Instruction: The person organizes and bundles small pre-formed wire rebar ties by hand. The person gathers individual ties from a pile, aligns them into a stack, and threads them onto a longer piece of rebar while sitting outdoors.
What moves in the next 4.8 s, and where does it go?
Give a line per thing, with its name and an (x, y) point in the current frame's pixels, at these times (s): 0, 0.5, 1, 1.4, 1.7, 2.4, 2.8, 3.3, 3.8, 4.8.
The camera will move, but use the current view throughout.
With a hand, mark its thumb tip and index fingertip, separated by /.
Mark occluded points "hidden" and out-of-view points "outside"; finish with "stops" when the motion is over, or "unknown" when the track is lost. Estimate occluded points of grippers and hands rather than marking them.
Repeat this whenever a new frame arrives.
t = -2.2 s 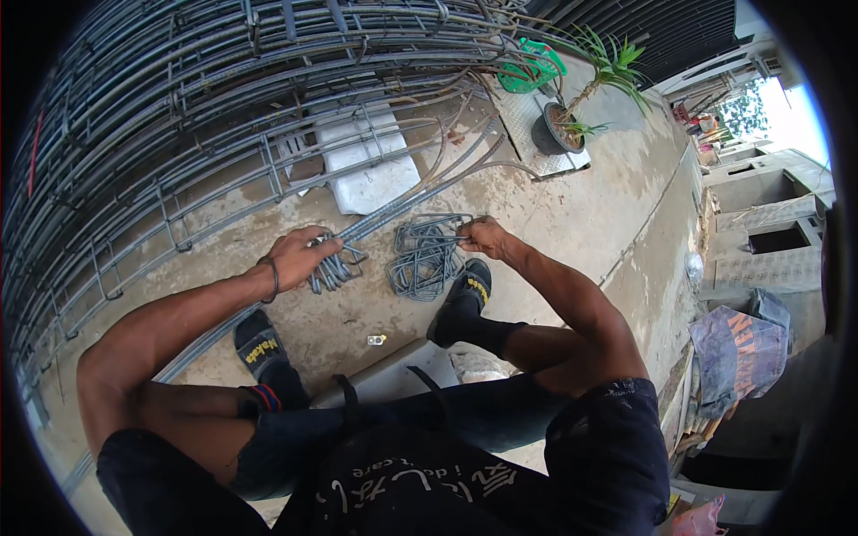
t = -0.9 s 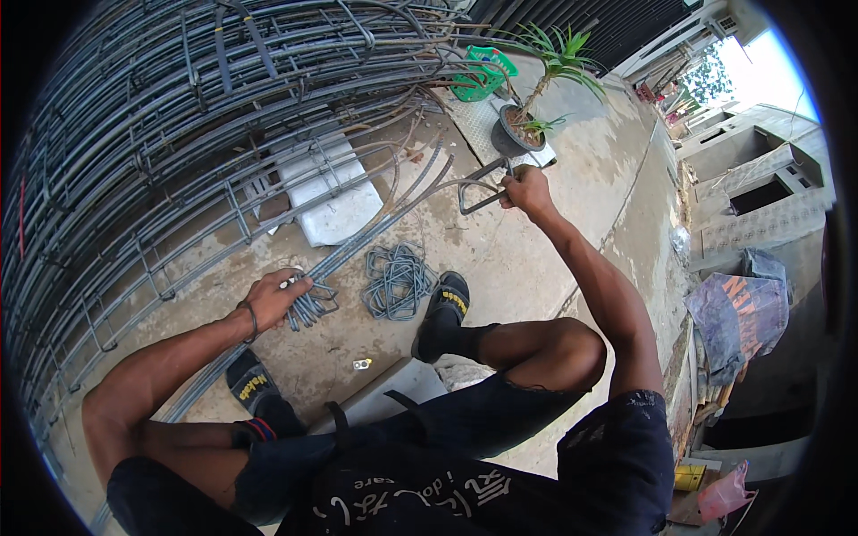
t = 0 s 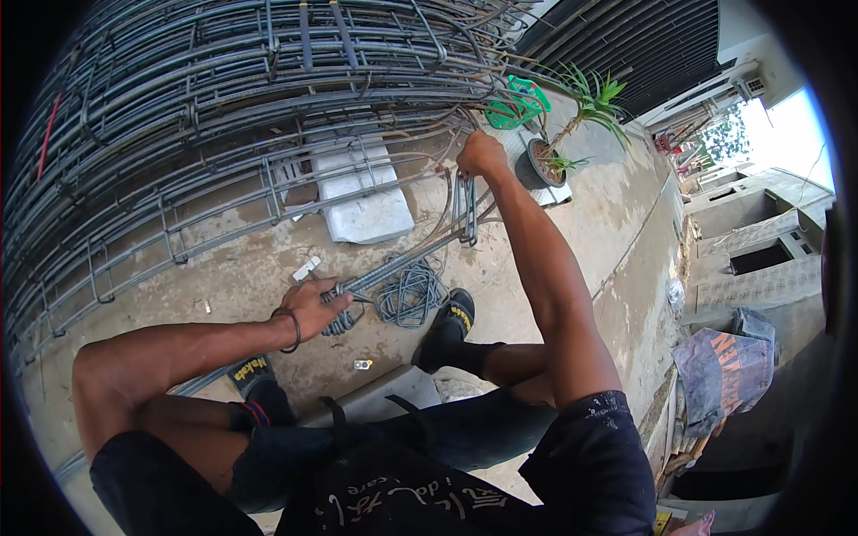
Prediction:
bundle of long hooked rebar rods: (328, 296) (328, 296) (321, 291) (328, 300) (328, 323) (269, 315) (263, 323) (301, 302) (292, 293) (299, 293)
bunch of rectangular rebar ties: (341, 311) (335, 309) (327, 306) (334, 320) (341, 334) (194, 377) (95, 423) hidden hidden hidden
bunch of rectangular rebar ties: (464, 208) (439, 212) (357, 283) (368, 293) (370, 313) (211, 368) (104, 420) hidden hidden hidden
bunch of rectangular rebar ties: hidden hidden hidden hidden hidden hidden hidden hidden (413, 281) (490, 285)
left hand: (349, 300)/(340, 289) (348, 298)/(343, 294) (343, 286)/(320, 264) (353, 303)/(329, 287) (375, 324)/(341, 260) (215, 367)/(203, 312) (109, 437)/(102, 398) (316, 312)/(297, 328) (313, 306)/(290, 314) (314, 311)/(292, 319)
right hand: (467, 168)/(472, 159) (421, 186)/(414, 177) (383, 300)/(370, 260) (404, 284)/(405, 268) (412, 300)/(414, 284) (398, 255)/(400, 240) (394, 263)/(397, 246) (394, 268)/(400, 250) (417, 284)/(415, 267) (517, 294)/(510, 259)

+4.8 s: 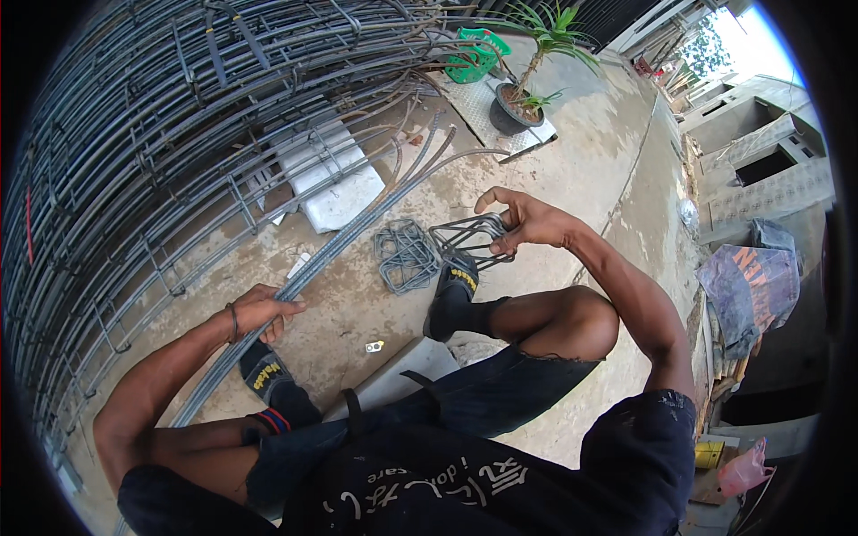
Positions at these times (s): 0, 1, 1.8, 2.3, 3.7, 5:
bundle of long hooked rebar rods: (288, 292) (296, 293) (296, 310) (295, 315) (310, 320) (293, 313)
bunch of rectangular rebar ties: (472, 241) (494, 218) (543, 196) (455, 154) (434, 181) (316, 300)
left hand: (305, 306)/(288, 319) (305, 311)/(290, 320) (314, 323)/(299, 332) (316, 327)/(303, 332) (321, 320)/(316, 315) (297, 273)/(288, 280)
right hand: (502, 245)/(488, 210) (528, 214)/(510, 167) (547, 179)/(550, 161) (468, 128)/(472, 100) (418, 141)/(421, 131) (378, 263)/(350, 236)

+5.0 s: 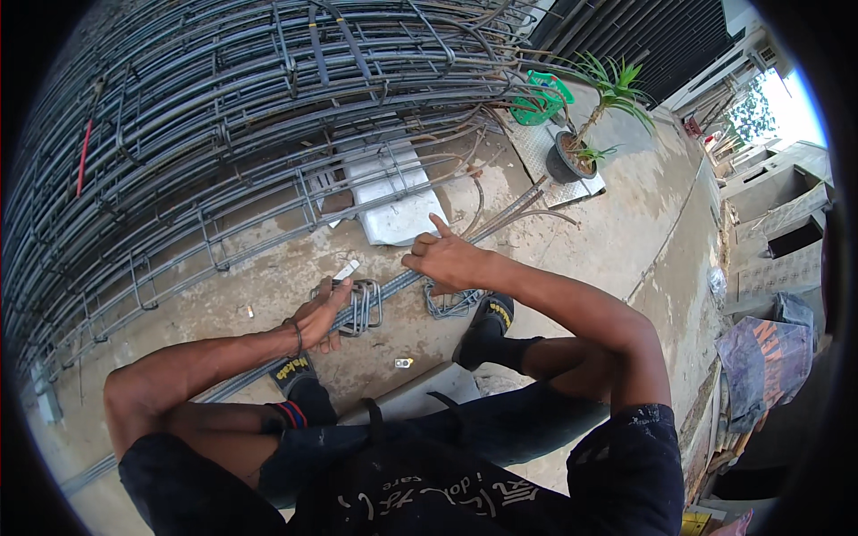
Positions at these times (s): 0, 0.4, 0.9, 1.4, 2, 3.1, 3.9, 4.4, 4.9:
bundle of long hooked rebar rods: (335, 315) (338, 325) (301, 304) (327, 304) (318, 302) (320, 307) (321, 310) (332, 308) (322, 312)
bunch of rectangular rebar ties: (359, 307) (368, 312) (155, 404) hidden hidden hidden hidden hidden hidden
bunch of rectangular rebar ties: hidden hidden hidden hidden (446, 274) (455, 277) (485, 274) (613, 250) (630, 239)
left hand: (348, 278)/(333, 282) (387, 308)/(365, 243) (178, 410)/(167, 369) (342, 313)/(325, 328) (342, 314)/(321, 324) (345, 321)/(326, 326) (343, 323)/(325, 328) (348, 322)/(330, 327) (341, 328)/(327, 330)
right hand: (425, 282)/(404, 252) (427, 283)/(426, 270) (402, 252)/(403, 237) (412, 266)/(401, 245) (454, 293)/(468, 271) (460, 276)/(447, 252) (510, 275)/(509, 263) (626, 226)/(629, 234) (667, 251)/(665, 247)

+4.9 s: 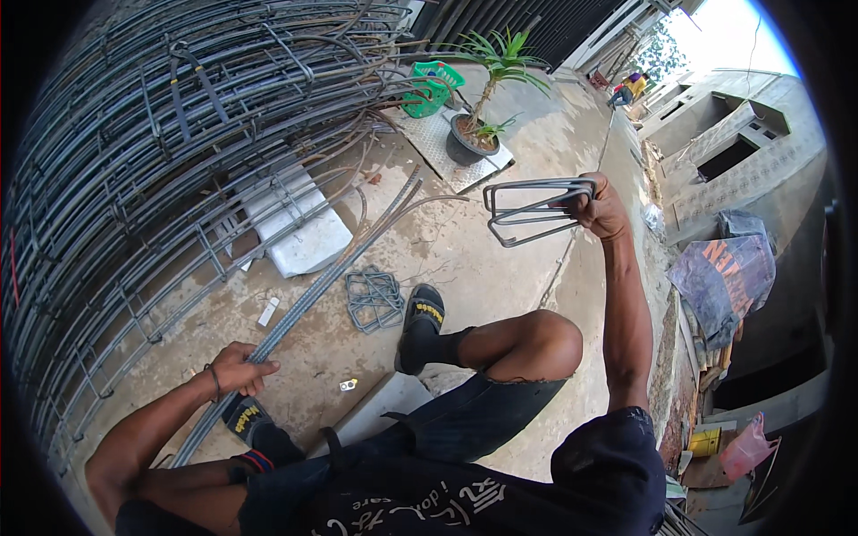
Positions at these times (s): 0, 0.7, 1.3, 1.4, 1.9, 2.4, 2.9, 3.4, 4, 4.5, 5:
bundle of long hooked rebar rods: (257, 356) (264, 362) (265, 362) (265, 361) (268, 360) (272, 362) (274, 370) (285, 365) (281, 364) (274, 363) (268, 360)
bunch of rectangular rebar ties: (536, 210) (467, 202) (434, 180) (432, 180) (422, 190) (408, 227) (393, 222) (397, 225) (361, 266) (291, 331) (291, 331)
left hand: (278, 367)/(267, 373) (284, 369)/(272, 376) (288, 367)/(276, 374) (288, 367)/(275, 375) (289, 367)/(275, 374) (290, 363)/(284, 364) (289, 371)/(288, 349) (296, 367)/(295, 349) (295, 365)/(293, 355) (290, 373)/(286, 363) (287, 372)/(281, 363)
right hand: (578, 213)/(577, 209) (490, 162)/(481, 176) (456, 141)/(438, 151) (453, 143)/(436, 152) (415, 169)/(416, 168) (392, 183)/(396, 178) (369, 183)/(376, 181) (381, 199)/(374, 186) (388, 281)/(351, 253) (386, 321)/(362, 307) (370, 302)/(384, 290)

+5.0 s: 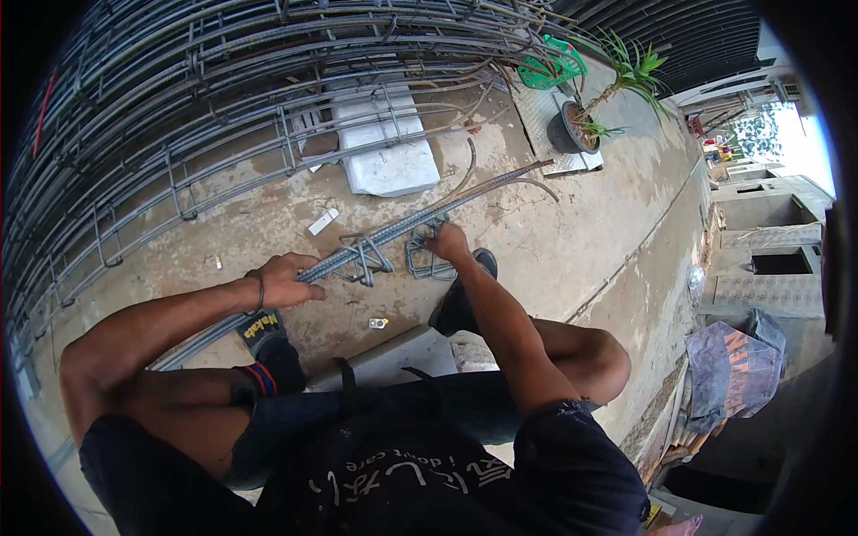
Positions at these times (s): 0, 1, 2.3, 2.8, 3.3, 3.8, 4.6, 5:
bundle of long hooked rebar rods: (308, 275) (305, 271) (305, 273) (309, 272) (309, 273) (311, 273) (331, 291) (325, 291)
bunch of rectangular rebar ties: hidden (436, 240) (482, 223) (581, 195) (543, 204) (535, 174) (498, 192) (472, 191)
single rectangular rebar tie: (429, 241) (580, 241) hidden hidden hidden hidden hidden hidden
single rectangular rebar tie: hidden hidden (467, 255) (483, 267) stops
left hand: (326, 294)/(321, 281) (323, 289)/(319, 273) (321, 293)/(319, 275) (321, 295)/(318, 277) (322, 297)/(319, 277) (325, 295)/(321, 277) (337, 301)/(344, 282) (330, 299)/(336, 277)
right hand: (425, 244)/(442, 237) (568, 227)/(567, 230) (502, 224)/(504, 224) (589, 200)/(586, 197) (558, 194)/(556, 197) (549, 163)/(548, 164) (492, 152)/(496, 142) (455, 165)/(446, 137)

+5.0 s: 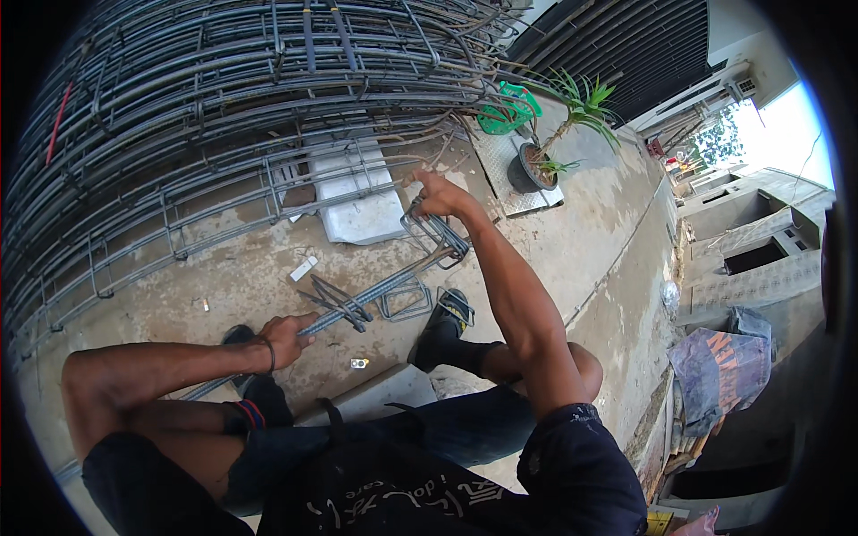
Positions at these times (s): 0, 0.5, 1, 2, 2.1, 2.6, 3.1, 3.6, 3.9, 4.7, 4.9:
bundle of long hooked rebar rods: (307, 331) (294, 312) (296, 314) (296, 341) (300, 341) (279, 292) (204, 343) (205, 362) (196, 358) (207, 343) (205, 344)
bunch of rectangular rebar ties: (338, 303) (338, 303) (338, 303) (338, 303) (338, 303) (286, 293) (107, 414) (124, 375) stops
bunch of rectangular rebar ties: (437, 233) (394, 269) (353, 319) (353, 319) (353, 319) (309, 293) (131, 410) (152, 369) stops
left hand: (312, 338)/(317, 318) (312, 335)/(296, 328) (310, 339)/(299, 330) (318, 342)/(294, 314) (317, 338)/(288, 299) (294, 318)/(288, 285) (159, 399)/(144, 356) (212, 385)/(200, 384) (209, 381)/(196, 381) (211, 354)/(204, 347) (211, 352)/(203, 344)
right hand: (421, 211)/(412, 186) (405, 287)/(398, 256) (427, 268)/(410, 236) (387, 308)/(389, 293) (388, 310)/(390, 295) (369, 257)/(370, 244) (367, 257)/(368, 242) (377, 308)/(363, 301) (342, 274)/(337, 261) (517, 283)/(523, 272) (461, 311)/(458, 297)

